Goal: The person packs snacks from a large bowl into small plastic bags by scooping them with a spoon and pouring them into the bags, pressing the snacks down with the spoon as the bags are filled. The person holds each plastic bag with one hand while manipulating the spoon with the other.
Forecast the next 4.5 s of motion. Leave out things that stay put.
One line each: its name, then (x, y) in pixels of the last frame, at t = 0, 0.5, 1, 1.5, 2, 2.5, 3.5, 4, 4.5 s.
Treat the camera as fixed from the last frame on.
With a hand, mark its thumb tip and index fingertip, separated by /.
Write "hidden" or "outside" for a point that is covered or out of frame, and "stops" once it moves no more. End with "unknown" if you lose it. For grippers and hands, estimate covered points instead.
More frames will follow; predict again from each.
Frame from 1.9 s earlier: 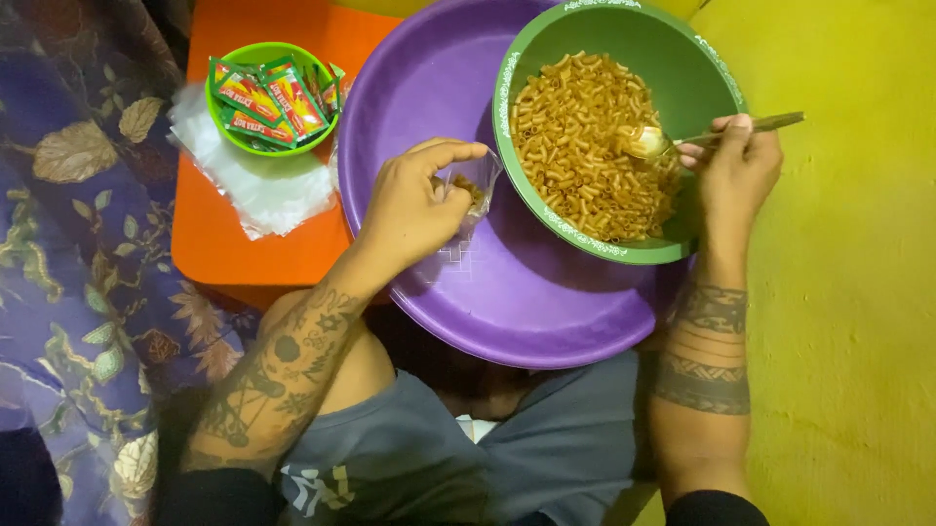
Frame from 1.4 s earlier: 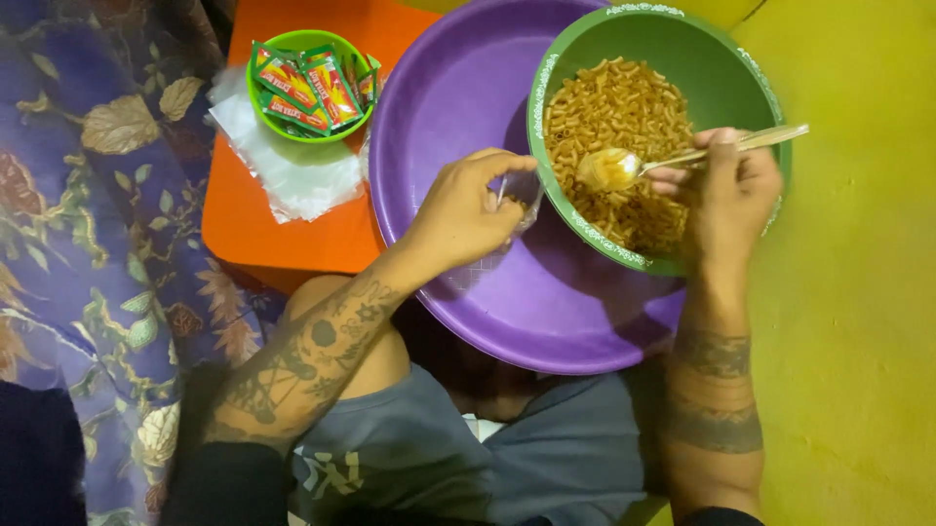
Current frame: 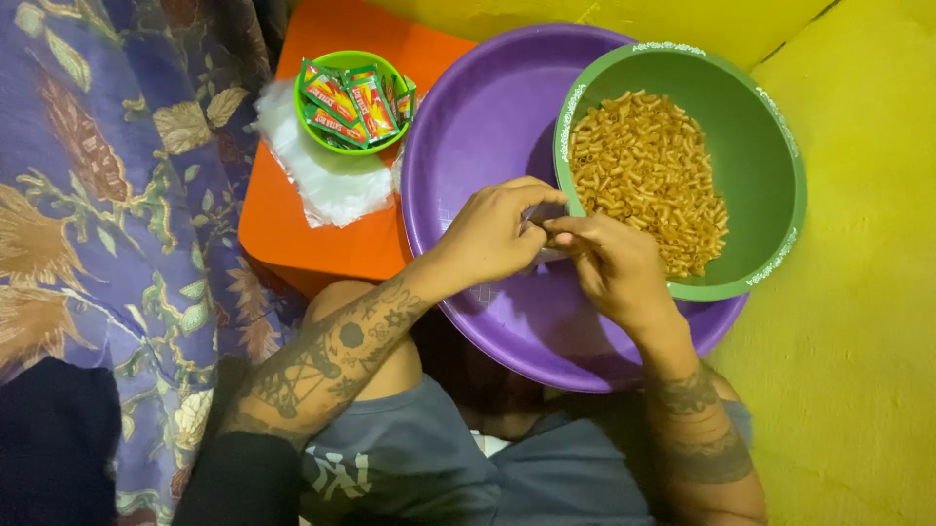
metal spoon: (556, 234) (558, 235) (590, 238) (563, 244) (577, 253) (581, 246) (573, 254) (564, 261) (565, 259)
right hand: (563, 236)/(551, 228) (553, 240)/(543, 233) (579, 237)/(567, 230) (552, 243)/(542, 234) (556, 246)/(546, 239) (560, 240)/(547, 233) (550, 248)/(538, 243) (544, 255)/(532, 247) (544, 253)/(533, 245)

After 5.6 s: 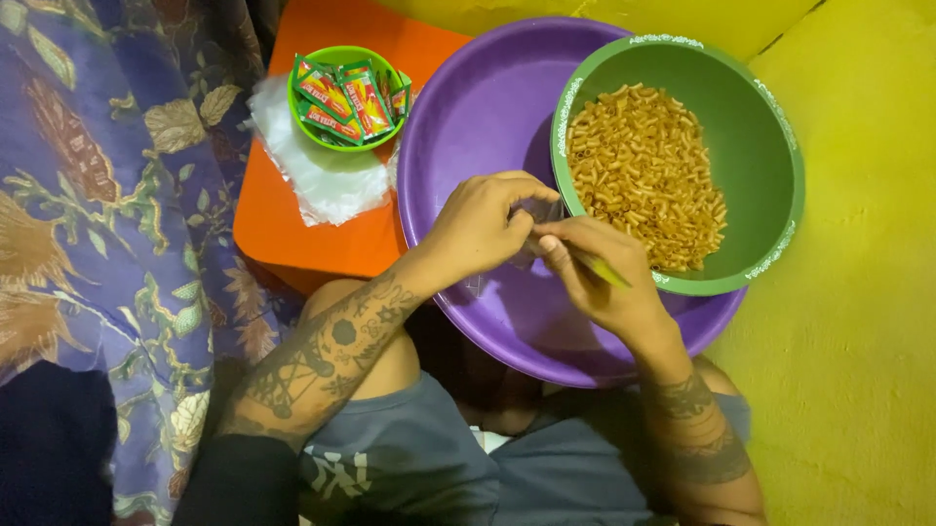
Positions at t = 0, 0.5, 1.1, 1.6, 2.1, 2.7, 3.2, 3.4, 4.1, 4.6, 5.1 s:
metal spoon: (570, 250) (579, 251) (564, 247) (580, 250) (563, 255) (663, 190) (711, 172) (728, 175) (725, 183) (720, 178) (729, 176)
small clear plastic bag: (529, 234) (528, 235) (528, 233) (529, 232) (529, 230) (528, 231) (511, 201) (511, 201) (514, 204) (517, 205) (521, 205)
left hand: (516, 218)/(550, 203) (513, 217)/(548, 202) (512, 215)/(548, 199) (513, 215)/(548, 198) (514, 215)/(547, 197) (506, 217)/(545, 189) (493, 186)/(524, 157) (494, 189)/(525, 161) (493, 195)/(526, 164) (497, 199)/(533, 167) (501, 201)/(538, 170)
right hand: (546, 243)/(532, 237) (550, 243)/(536, 241) (547, 240)/(534, 239) (554, 232)/(536, 225) (544, 240)/(531, 234) (662, 178)/(661, 201) (702, 170)/(703, 173) (733, 168)/(727, 165) (720, 176)/(714, 182) (723, 171)/(711, 186) (735, 162)/(711, 171)

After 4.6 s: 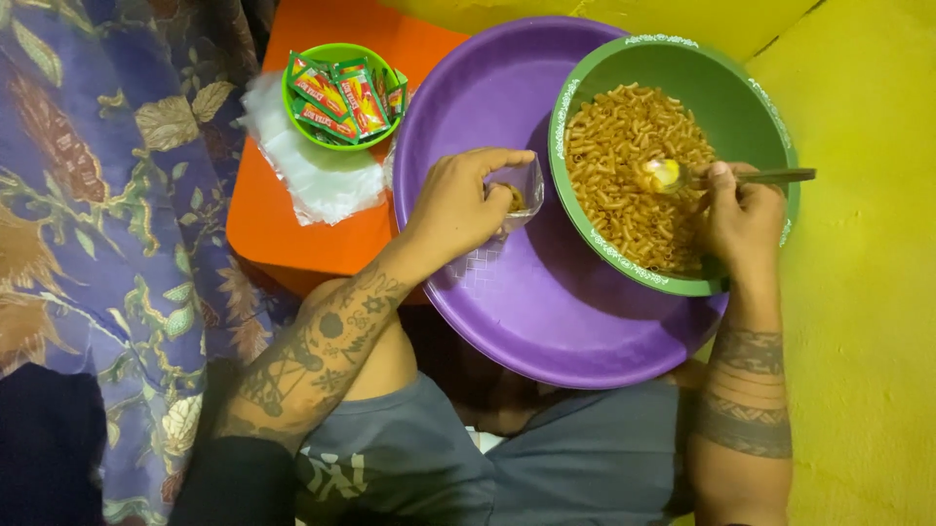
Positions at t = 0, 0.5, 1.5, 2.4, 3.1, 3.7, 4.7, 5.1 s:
metal spoon: (714, 177) (722, 174) (690, 187) (750, 173) (564, 234) (544, 247) (547, 229) (539, 236)
small clear plastic bag: (510, 205) (515, 204) (539, 233) (530, 220) (535, 229) (533, 234) stops
left hand: (490, 198)/(527, 166) (494, 200)/(532, 169) (515, 227)/(550, 194) (506, 215)/(544, 183) (523, 233)/(556, 200) (512, 228)/(549, 200) (508, 228)/(552, 204) (509, 230)/(554, 208)
right hand: (717, 169)/(704, 185) (728, 160)/(705, 170) (692, 166)/(659, 193) (755, 159)/(728, 169) (549, 228)/(541, 226) (545, 256)/(538, 245) (557, 250)/(546, 242) (548, 252)/(540, 243)

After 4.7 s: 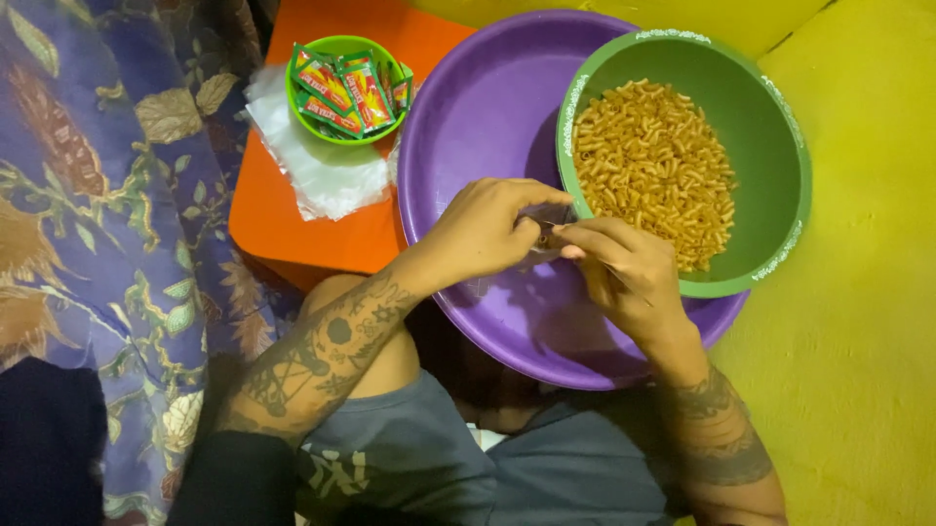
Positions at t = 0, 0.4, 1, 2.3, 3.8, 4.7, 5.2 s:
metal spoon: (556, 228) (547, 235) (547, 249) (738, 171) (575, 244) (550, 245) (564, 248)
small clear plastic bag: (543, 238) (542, 239) (540, 235) (537, 219) (550, 236) (543, 235) (541, 234)
left hand: (517, 227)/(561, 203) (518, 229)/(563, 207) (517, 229)/(559, 206) (513, 212)/(550, 176) (539, 236)/(576, 207) (524, 227)/(563, 199) (521, 227)/(561, 203)
right hand: (566, 249)/(554, 241) (556, 251)/(548, 242) (554, 251)/(545, 243) (731, 163)/(716, 172) (561, 233)/(554, 234) (554, 246)/(547, 236) (558, 250)/(546, 244)

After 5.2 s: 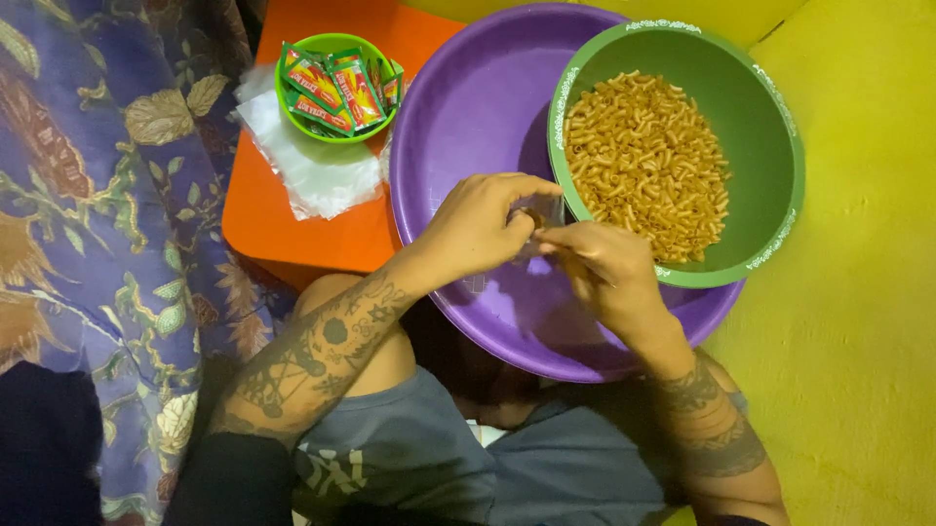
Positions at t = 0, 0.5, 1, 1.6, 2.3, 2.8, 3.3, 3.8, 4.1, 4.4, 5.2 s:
metal spoon: (556, 244) (552, 255) (573, 264) (559, 248) (576, 254) (567, 265) (574, 271) (579, 272) (577, 268) (564, 277) (569, 276)
left hand: (512, 224)/(553, 198) (509, 223)/(551, 197) (510, 223)/(552, 197) (511, 222)/(553, 196) (513, 222)/(554, 195) (515, 223)/(554, 195) (512, 220)/(552, 195) (512, 220)/(552, 195) (512, 223)/(553, 202) (511, 224)/(551, 200) (513, 224)/(545, 231)
right hand: (550, 245)/(538, 239) (540, 249)/(531, 237) (552, 248)/(538, 236) (546, 246)/(530, 237) (559, 244)/(542, 234) (541, 251)/(531, 244) (545, 249)/(533, 244) (548, 249)/(532, 243) (546, 247)/(530, 243) (533, 255)/(522, 248) (536, 251)/(522, 242)

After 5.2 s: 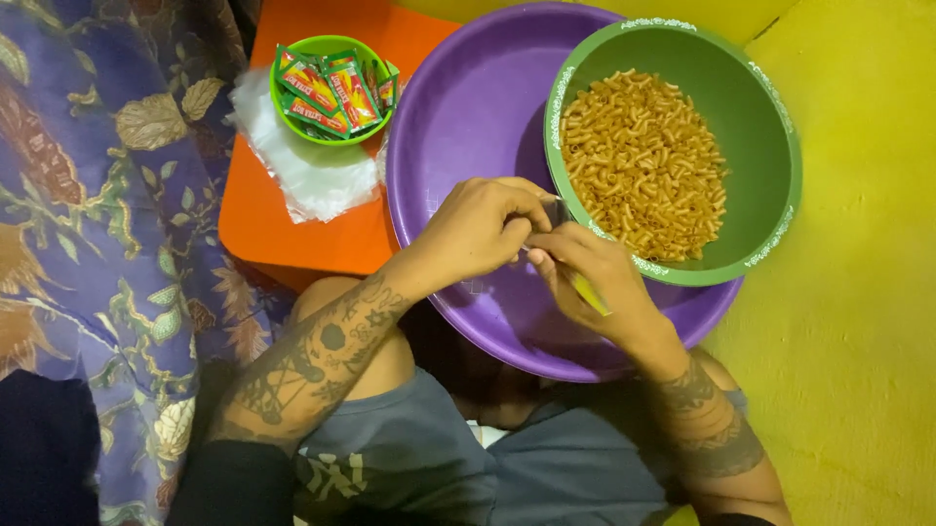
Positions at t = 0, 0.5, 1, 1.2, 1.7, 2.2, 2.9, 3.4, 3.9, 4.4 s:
metal spoon: (570, 276) (677, 184) (737, 173) (731, 177) (724, 168) (718, 173) (566, 256) (605, 249) (689, 181) (727, 164)
left hand: (514, 224)/(546, 231) (508, 221)/(548, 201) (499, 211)/(535, 190) (500, 211)/(535, 191) (502, 212)/(537, 189) (504, 213)/(539, 191) (521, 224)/(554, 201) (515, 219)/(550, 194) (507, 213)/(539, 185) (508, 213)/(539, 185)
right hand: (537, 252)/(524, 242) (677, 176)/(646, 174) (743, 172)/(742, 168) (729, 175)/(732, 176) (723, 158)/(714, 176) (715, 159)/(697, 174) (544, 246)/(541, 241) (584, 233)/(572, 225) (680, 172)/(666, 174) (728, 151)/(709, 160)

